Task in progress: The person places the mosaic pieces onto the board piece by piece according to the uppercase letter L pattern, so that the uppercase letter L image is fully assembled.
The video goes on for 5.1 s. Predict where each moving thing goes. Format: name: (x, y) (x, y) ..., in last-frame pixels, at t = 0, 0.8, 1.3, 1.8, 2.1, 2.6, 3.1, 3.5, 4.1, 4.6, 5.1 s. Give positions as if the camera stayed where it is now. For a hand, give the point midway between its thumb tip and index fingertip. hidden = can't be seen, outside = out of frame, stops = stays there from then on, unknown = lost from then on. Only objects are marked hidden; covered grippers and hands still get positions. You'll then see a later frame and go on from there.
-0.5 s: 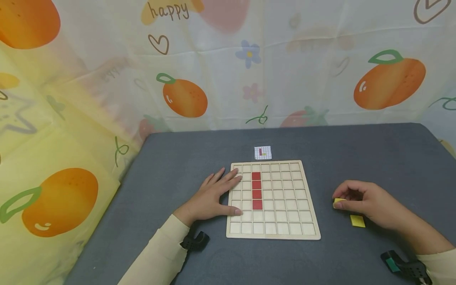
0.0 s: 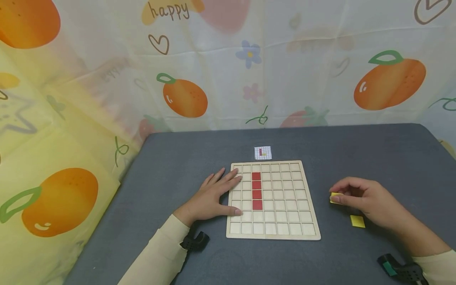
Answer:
yellow square tile: (336, 198) (302, 205) (274, 205) (269, 205) stops
right hand: (327, 195) (295, 203) (270, 202) (265, 202) (266, 203) (262, 198) (279, 183) (307, 177) (342, 184) (342, 205) (346, 218)

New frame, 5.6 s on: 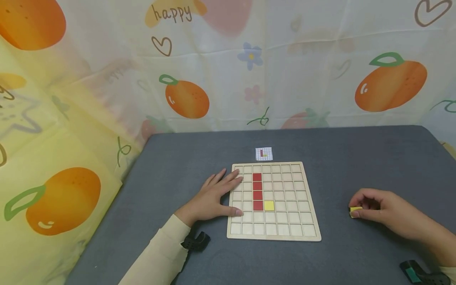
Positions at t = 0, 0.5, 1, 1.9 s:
yellow square tile: (356, 212) (342, 210) (322, 206) hidden
right hand: (345, 210) (334, 206) (315, 203) unknown

